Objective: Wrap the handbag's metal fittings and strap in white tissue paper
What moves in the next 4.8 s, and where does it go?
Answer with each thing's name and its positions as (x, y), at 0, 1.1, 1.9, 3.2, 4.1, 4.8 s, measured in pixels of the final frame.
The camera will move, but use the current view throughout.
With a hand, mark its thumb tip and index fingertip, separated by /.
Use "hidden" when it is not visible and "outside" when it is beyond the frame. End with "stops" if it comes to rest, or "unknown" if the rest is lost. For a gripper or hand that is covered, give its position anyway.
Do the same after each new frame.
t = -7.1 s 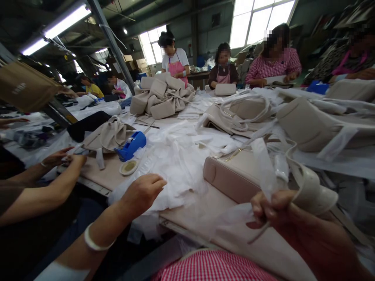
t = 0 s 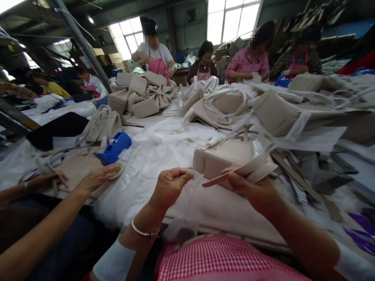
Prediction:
beige handbag with strap: (229, 162) (223, 166) (224, 167) (235, 160) (235, 158) (232, 168)
white tissue paper strip: (187, 203) (187, 208) (189, 202) (201, 200) (209, 173) (215, 171)
left hand: (193, 174)/(194, 175) (201, 182)/(200, 183) (203, 183)/(203, 183) (213, 166)/(217, 166) (212, 168)/(214, 173) (223, 186)/(212, 190)
right hand: (228, 173)/(222, 173) (220, 158)/(222, 169) (216, 163)/(216, 168) (208, 182)/(206, 184) (216, 175)/(213, 181) (251, 127)/(213, 148)

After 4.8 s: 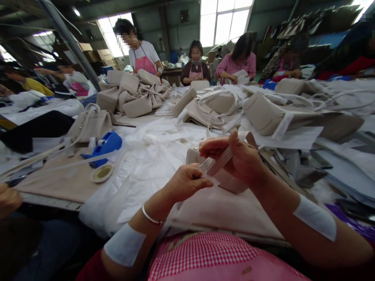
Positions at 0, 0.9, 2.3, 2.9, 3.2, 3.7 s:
beige handbag with strap: (223, 167) (225, 159) (226, 162) (221, 167) (225, 168) (225, 169)
white tissue paper strip: (206, 170) (200, 175) (203, 158) (204, 153) stops
left hand: (214, 184)/(204, 189) (211, 178)/(204, 188) (205, 145)/(205, 147) (209, 138)/(210, 143) (211, 140)/(210, 147) (215, 138)/(215, 144)
right hand: (238, 127)/(204, 148) (203, 174)/(195, 169) (223, 120)/(215, 122) (213, 132)/(210, 133) (218, 128)/(215, 128) (217, 129)/(216, 129)

